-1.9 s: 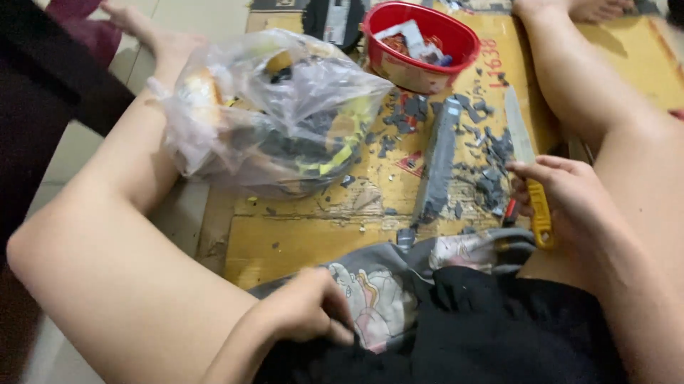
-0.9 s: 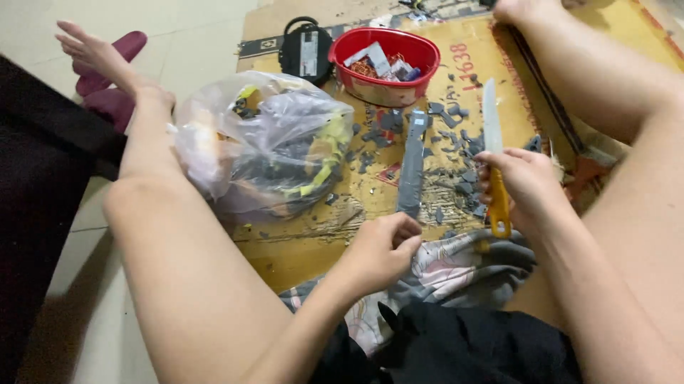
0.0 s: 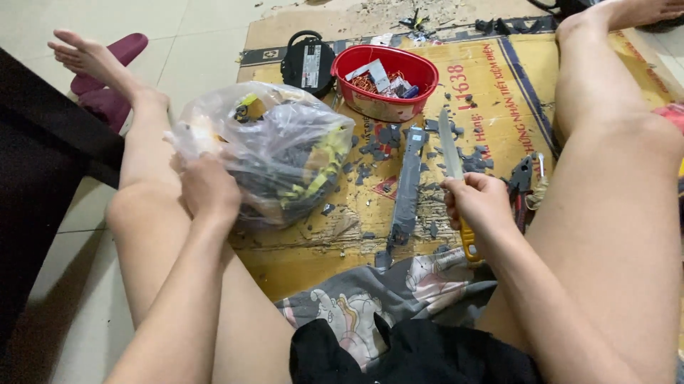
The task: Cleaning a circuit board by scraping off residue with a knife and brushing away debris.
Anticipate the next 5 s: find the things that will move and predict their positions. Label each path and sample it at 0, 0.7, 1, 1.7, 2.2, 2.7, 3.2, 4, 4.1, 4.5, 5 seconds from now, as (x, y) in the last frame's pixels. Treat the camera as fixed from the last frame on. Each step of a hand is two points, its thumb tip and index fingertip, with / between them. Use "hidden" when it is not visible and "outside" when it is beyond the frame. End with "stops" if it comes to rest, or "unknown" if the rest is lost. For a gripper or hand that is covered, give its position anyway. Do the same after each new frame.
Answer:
yellow-handled knife: (456, 183) (471, 175) (464, 171) (258, 114) (275, 109) (252, 120) (231, 125) (461, 153) (447, 162) (429, 178) (435, 178)
clear plastic bag of scraps: (265, 155) (267, 148) (261, 142) (246, 151) (231, 143) (232, 144) (216, 152) (229, 156) stops
left hand: (218, 169)/(220, 171) (225, 166)/(236, 175) (229, 208)/(236, 207) (214, 192)/(211, 204) (205, 179)/(201, 196) (160, 151)/(172, 158) (81, 160)/(106, 163) (319, 198)/(303, 167) (390, 221)/(360, 186) (413, 246)/(388, 235) (284, 302)/(289, 284)
right hand: (448, 180)/(445, 187) (469, 167)/(456, 177) (460, 166)/(451, 175) (261, 125)/(266, 120) (277, 111)/(288, 102) (252, 125)/(256, 130) (227, 132)/(233, 129) (461, 154)/(449, 157) (450, 167)/(444, 164) (425, 171)/(430, 193) (433, 166)/(436, 198)

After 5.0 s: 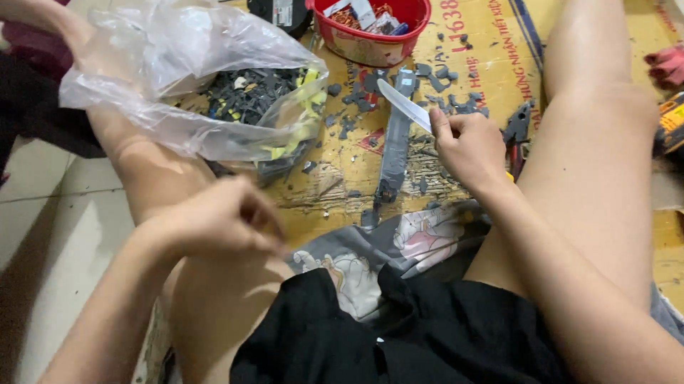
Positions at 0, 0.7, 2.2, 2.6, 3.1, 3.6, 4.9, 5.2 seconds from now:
yellow-handled knife: (438, 128) (435, 134) (429, 136) (415, 132) (402, 147) (404, 153) (389, 165) (385, 172)
left hand: (277, 260)/(282, 243) (233, 380)/(250, 360) (258, 303)/(274, 300) (265, 290)/(270, 291) (324, 227)/(309, 165) (381, 226)/(365, 130) (374, 203)/(359, 206) (371, 206)/(355, 209)
right hand: (436, 114)/(439, 151) (435, 121)/(437, 156) (429, 123)/(429, 158) (417, 121)/(428, 154) (402, 142)/(415, 170) (401, 147)/(419, 172) (387, 160)/(403, 189) (390, 173)/(391, 196)

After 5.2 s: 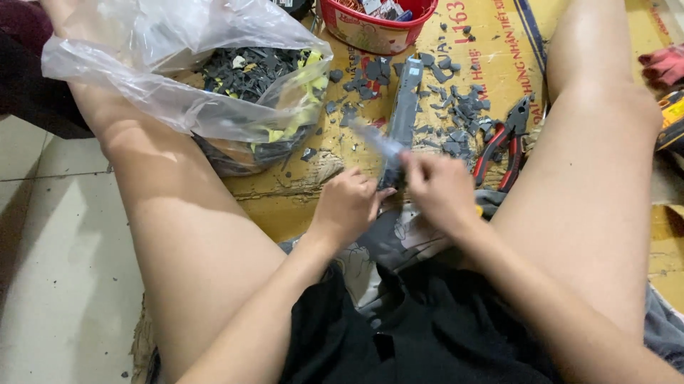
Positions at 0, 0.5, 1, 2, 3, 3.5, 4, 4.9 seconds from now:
yellow-handled knife: (404, 157) (433, 137) (453, 117) (389, 153) (377, 121) (397, 160) (406, 147) (379, 142)
gray-coated circuit board: (401, 124) (401, 124) (395, 120) (368, 133) (375, 135) (378, 134) stops
left hand: (386, 192)/(369, 195) (415, 185)/(382, 166) (403, 165)/(367, 137) (376, 186)/(340, 169) (377, 189)/(338, 158) (378, 190)/(346, 162) (380, 196)/(358, 165) (378, 189)/(354, 165)
right hand: (409, 158)/(408, 182) (435, 132)/(445, 169) (446, 139)/(440, 138) (389, 159)/(394, 126) (395, 132)/(376, 114) (402, 167)/(399, 130) (412, 152)/(407, 114) (387, 151)/(377, 135)

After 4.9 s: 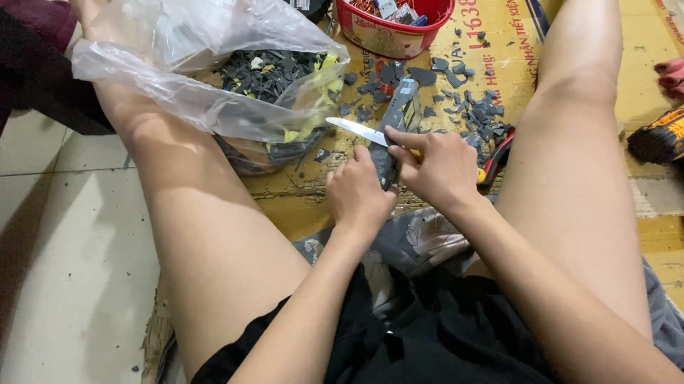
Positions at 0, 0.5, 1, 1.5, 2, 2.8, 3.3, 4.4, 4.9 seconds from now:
yellow-handled knife: (391, 142) (426, 124) (430, 128) (418, 137) (399, 151) (467, 121) (380, 186) (450, 134) (462, 128)
gray-coated circuit board: (393, 132) (378, 135) (371, 137) (368, 142) (368, 146) (368, 146) (368, 146) (378, 156) (372, 161)
left hand: (388, 188)/(365, 165) (379, 185)/(350, 167) (388, 183)/(343, 165) (375, 194)/(339, 165) (391, 193)/(328, 132) (330, 159)/(332, 156) (325, 199)/(312, 127) (338, 170)/(393, 168) (344, 160)/(388, 183)
right hand: (399, 150)/(389, 135) (425, 127)/(411, 120) (424, 137)/(430, 157) (420, 139)/(411, 160) (399, 146)/(401, 164) (461, 136)/(461, 135) (383, 179)/(404, 205) (448, 136)/(441, 156) (462, 130)/(446, 154)

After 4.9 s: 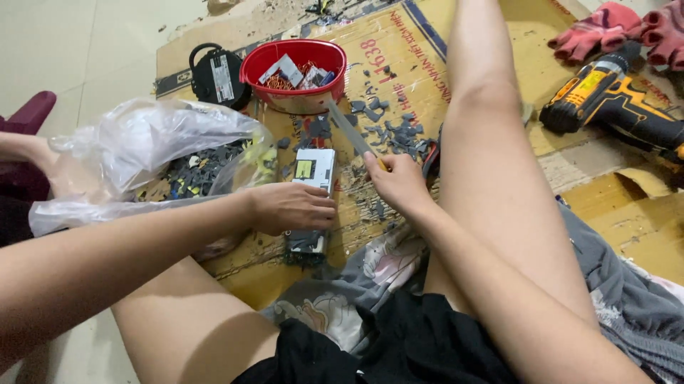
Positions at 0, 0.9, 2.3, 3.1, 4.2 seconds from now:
yellow-handled knife: (369, 155) (402, 119) (364, 167) (340, 207) (317, 191)
gray-coated circuit board: (310, 205) (319, 188) (291, 224) (283, 234) (290, 227)
left hand: (284, 213)/(331, 221) (343, 188)/(316, 159) (322, 213)/(308, 201) (317, 219)/(274, 205) (326, 212)/(284, 198)
right hand: (368, 157)/(366, 181) (405, 112)/(391, 139) (365, 173)/(372, 195) (341, 209)/(343, 208) (318, 195)/(320, 177)

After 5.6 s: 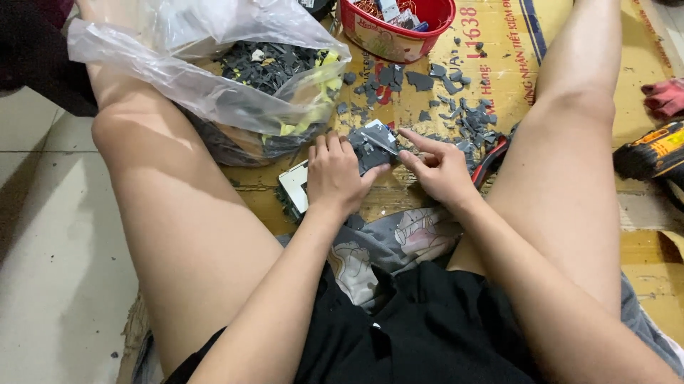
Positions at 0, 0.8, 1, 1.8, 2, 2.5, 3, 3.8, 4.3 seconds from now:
yellow-handled knife: (400, 155) (389, 144) (387, 140) (405, 146) (401, 145) (395, 113) (405, 162) (406, 156) (402, 171)
gray-coated circuit board: (338, 171) (340, 167) (341, 165) (341, 165) (342, 165) (353, 169) (347, 170) stops
left hand: (387, 170)/(342, 142) (385, 171)/(344, 138) (384, 172)/(343, 138) (382, 170)/(340, 139) (380, 172)/(340, 140) (385, 185)/(355, 144) stops
right hand: (404, 155)/(401, 132) (393, 148)/(386, 132) (393, 147)/(387, 135) (408, 149)/(404, 122) (403, 144)/(400, 120) (393, 115)/(393, 106) (409, 166)/(409, 143) (408, 162)/(406, 139) (408, 178)/(406, 149)

